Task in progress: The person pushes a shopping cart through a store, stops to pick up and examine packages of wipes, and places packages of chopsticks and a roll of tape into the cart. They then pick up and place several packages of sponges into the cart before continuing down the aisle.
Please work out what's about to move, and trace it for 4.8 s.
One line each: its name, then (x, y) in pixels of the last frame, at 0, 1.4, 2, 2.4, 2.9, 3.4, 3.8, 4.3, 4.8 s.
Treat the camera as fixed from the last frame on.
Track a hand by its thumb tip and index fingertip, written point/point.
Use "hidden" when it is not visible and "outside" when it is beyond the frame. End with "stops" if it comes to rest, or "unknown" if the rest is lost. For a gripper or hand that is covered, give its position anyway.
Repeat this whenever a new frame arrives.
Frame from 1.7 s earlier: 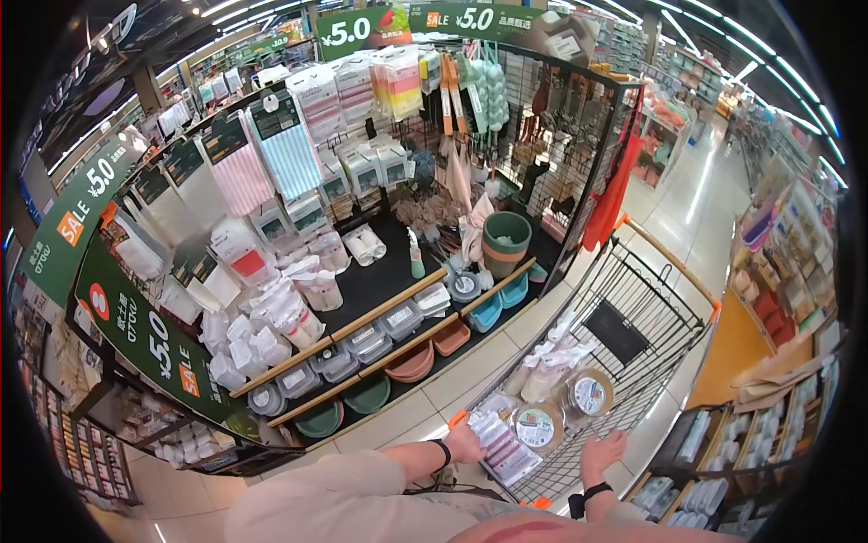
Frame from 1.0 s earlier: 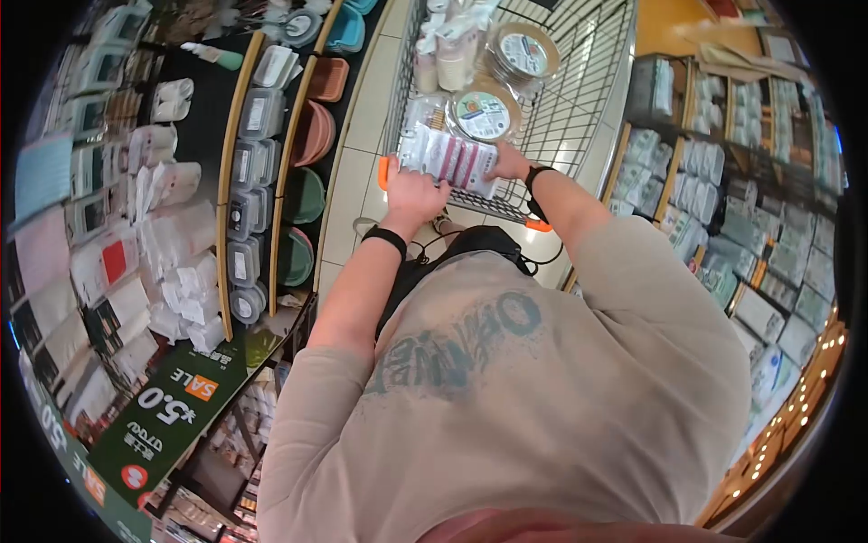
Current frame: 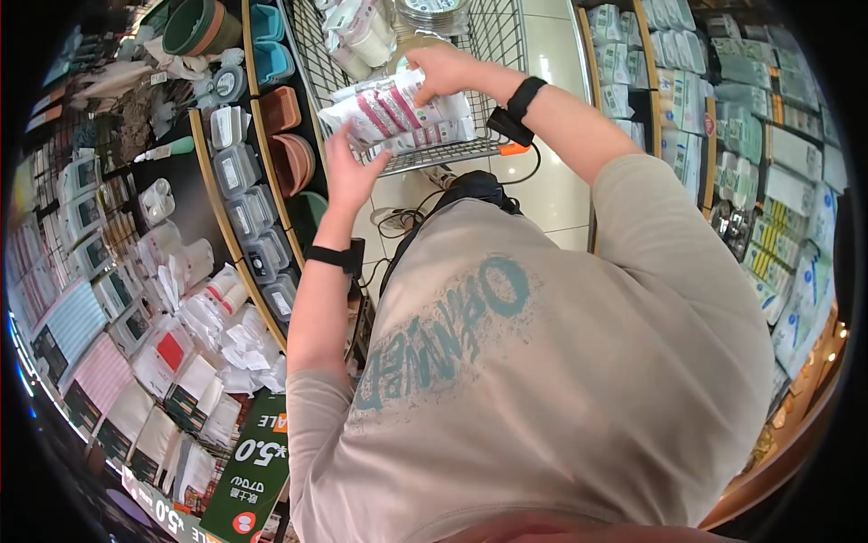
pack of pink striped sponges: (380, 109) (251, 322) (265, 328) (231, 335) (205, 398) (165, 424) (33, 324) (27, 307) hidden
pack of pink striped sponges: hidden hidden hidden hidden hidden (189, 446) (162, 433) (155, 413) (162, 412)
pack of pink striped sponges: hidden hidden hidden hidden hidden (233, 385) (188, 364) (188, 346) (204, 349)
left hand: (388, 153)/(351, 125) (318, 329)/(249, 292) (299, 322)/(299, 290) (258, 350)/(254, 315) (237, 415)/(220, 370) (232, 410)/(222, 394) (213, 403)/(208, 398) (210, 381)/(205, 383) (213, 380)/(213, 379)
right hand: (420, 104)/(414, 67) (297, 337)/(279, 348) (259, 328)/(208, 326) (263, 333)/(249, 279) (240, 387)/(205, 361) (178, 398)/(159, 390) (41, 307)/(32, 290) unknown

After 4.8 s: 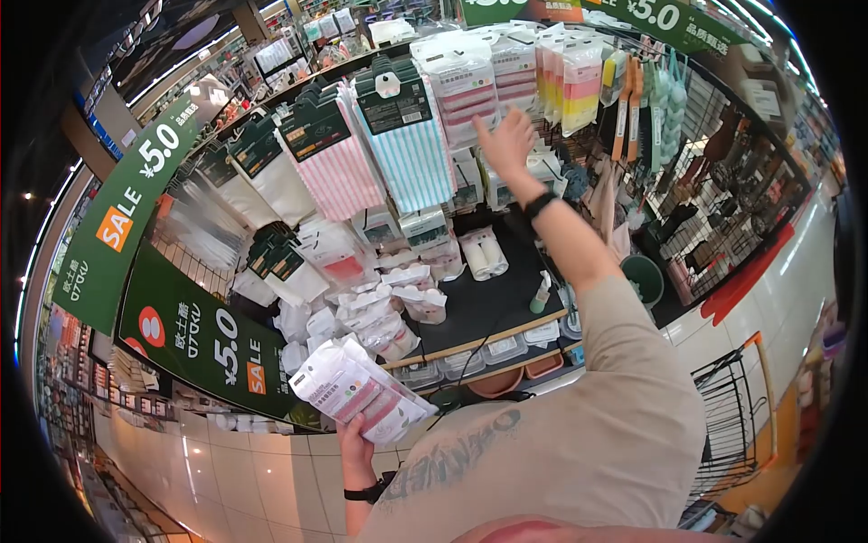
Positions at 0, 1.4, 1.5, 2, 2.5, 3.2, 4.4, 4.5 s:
pack of pink striped sponges: (346, 387) (552, 95) (552, 94) (535, 85) (536, 88) (536, 88) hidden hidden
pack of pink striped sponges: (391, 405) (383, 383) (382, 384) (376, 396) (374, 380) (501, 160) (525, 94) (523, 91)
left hand: (362, 416)/(350, 395) (372, 383)/(358, 372) (373, 384)/(358, 372) (364, 403)/(349, 388) (377, 408)/(355, 381) (377, 370)/(360, 354) (363, 393)/(354, 385) (363, 393)/(354, 385)
right hand: (468, 131)/(502, 116) (546, 114)/(558, 101) (546, 112)/(558, 99) (525, 102)/(550, 89) (492, 160)/(509, 145) (516, 192)/(524, 166) (535, 94)/(547, 99) (533, 92)/(545, 98)

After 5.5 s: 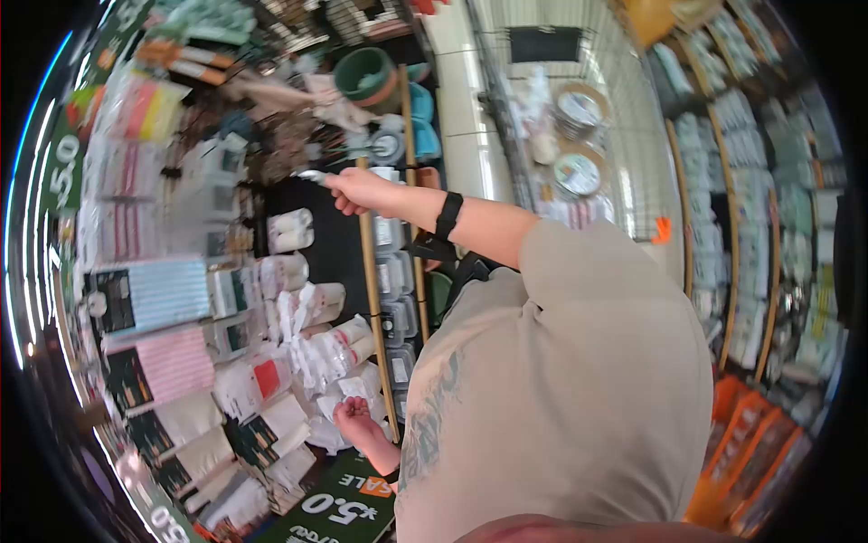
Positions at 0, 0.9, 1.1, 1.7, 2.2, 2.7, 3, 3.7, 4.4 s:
pack of pink striped sponges: (576, 213) (576, 213) (576, 213) (574, 219) (576, 218) (567, 189) (570, 174) (311, 418) (110, 201)
left hand: (344, 403)/(342, 402) (412, 378)/(414, 380) (452, 380)/(456, 378) (502, 369)/(502, 372) (509, 344)/(507, 344) (510, 322)/(498, 319) (509, 327)/(472, 305) (345, 416)/(336, 406) (360, 432)/(363, 429)
right hand: (327, 180)/(335, 196) (612, 195)/(616, 185) (597, 207)/(601, 200) (594, 225)/(590, 217) (603, 230)/(600, 221) (597, 188)/(589, 179) (608, 150)/(599, 136) (353, 407)/(317, 368) (133, 199)/(135, 181)

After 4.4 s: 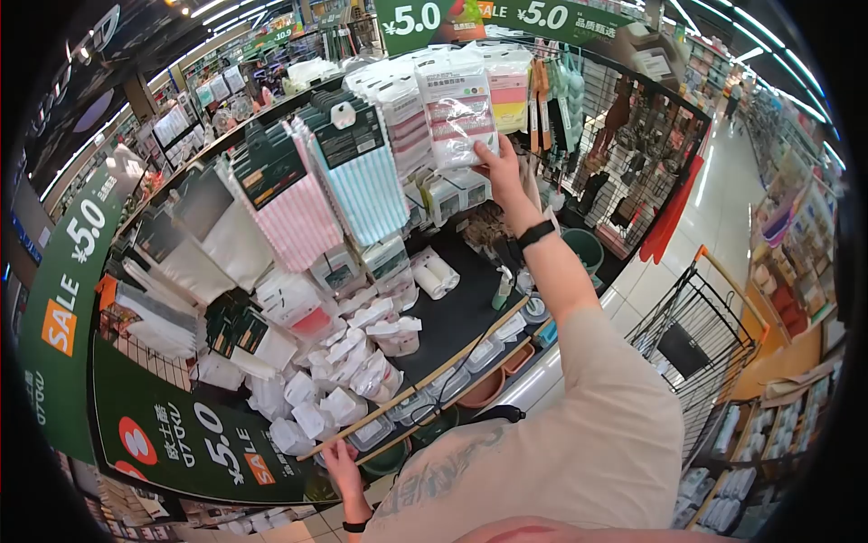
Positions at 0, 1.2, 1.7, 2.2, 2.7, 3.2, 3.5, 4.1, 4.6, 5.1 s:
wrapped stack of brown paper plates: (614, 443) (614, 443) (614, 443) (614, 443) (614, 443) (614, 443) (614, 443) (614, 445) (632, 448) (677, 411)
left hand: (337, 441)/(340, 441) (360, 430)/(361, 432) (350, 450)/(348, 449) (359, 447)/(357, 445) (443, 433)/(442, 430) (474, 487)/(473, 487) (499, 506)/(497, 506) (525, 504)/(520, 503) (512, 506)/(507, 503) (500, 501)/(493, 498)
right hand: (477, 145)/(482, 135) (482, 125)/(483, 127) (465, 159)/(485, 160) (703, 275)/(699, 273) (704, 450)/(715, 450) (601, 461)/(605, 458) (616, 458)/(616, 466) (619, 462)/(619, 468) (635, 462)/(635, 470) (680, 430)/(680, 437)

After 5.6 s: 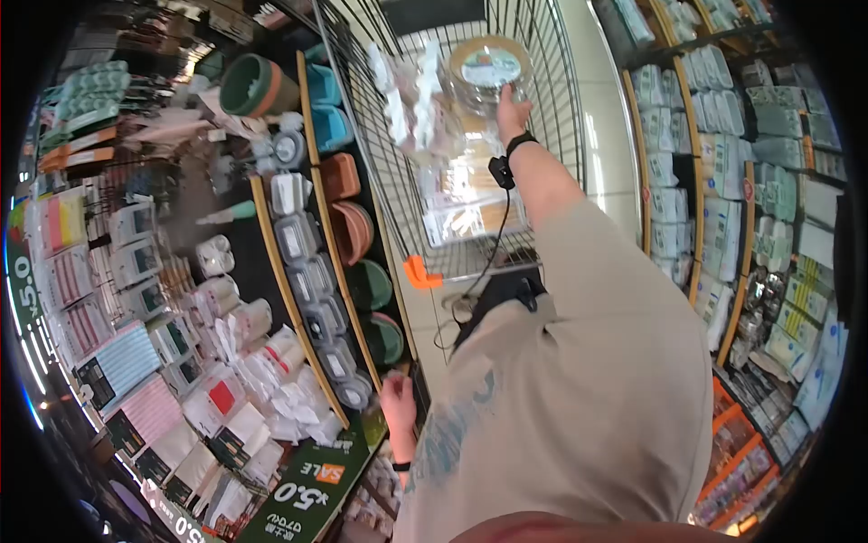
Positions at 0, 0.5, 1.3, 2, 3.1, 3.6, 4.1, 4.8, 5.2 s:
bunch of chopstick packs: (464, 190) (464, 190) (452, 177) (466, 217) (458, 192) (317, 400) (354, 494) (363, 519) (361, 506)
left hand: (407, 379)/(401, 379) (426, 381)/(420, 380) (430, 376)/(423, 374) (436, 369)/(428, 368) (395, 377)/(389, 373) (383, 417)/(372, 404) (354, 478)/(347, 459) (368, 499)/(358, 484) (365, 487)/(356, 465)
right hand: (504, 88)/(527, 101) (471, 196)/(478, 163) (477, 186)/(465, 172) (490, 227)/(483, 200) (487, 199)/(476, 173) (380, 366)/(351, 325) (367, 483)/(351, 453) (401, 497)/(352, 486) (421, 493)/(368, 463)

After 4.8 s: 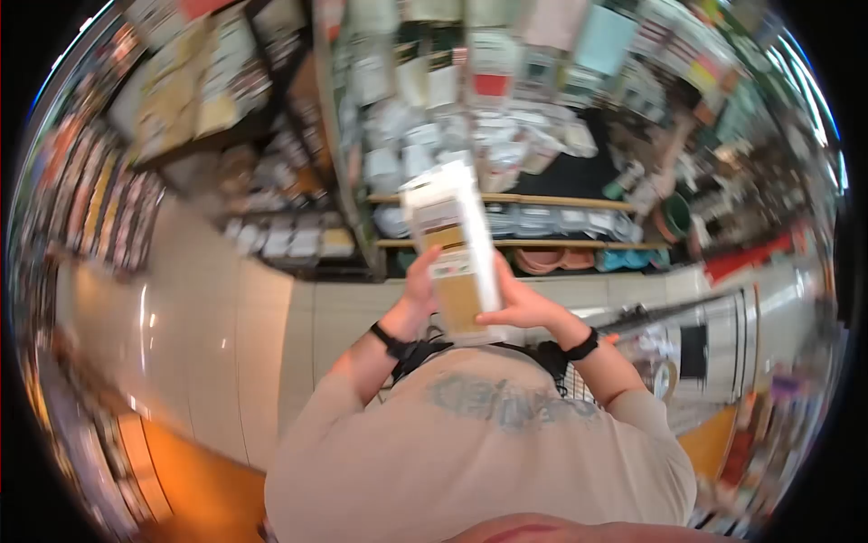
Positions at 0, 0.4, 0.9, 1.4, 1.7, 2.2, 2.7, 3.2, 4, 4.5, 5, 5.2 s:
metal shopping cart with orange corners: (671, 360) (671, 360) (671, 360) (671, 360) (671, 360) (671, 360) (671, 360) (671, 360) (668, 391) (669, 383) (662, 388) (662, 383)
bunch of chopstick packs: (456, 251) (496, 269) (580, 346) (629, 405) (628, 417) (629, 443) (612, 487) (628, 465) (600, 504) outside outside outside
left hand: (433, 252)/(461, 246) (477, 263)/(499, 259) (568, 334)/(580, 328) (611, 389)/(613, 387) (636, 399)/(629, 396) (646, 427)/(633, 432) (619, 478)/(613, 479) (640, 455)/(629, 461) (585, 444)/(611, 428) (598, 459)/(603, 435) (603, 457)/(594, 443) (604, 456)/(595, 437)
right hand: (478, 320)/(486, 247) (503, 354)/(526, 285) (569, 422)/(596, 357) (604, 481)/(614, 434) (595, 471)/(621, 428) (590, 474)/(614, 451) (584, 494)/(596, 494) (616, 473)/(612, 478) (598, 506)/(585, 514) outside outside outside

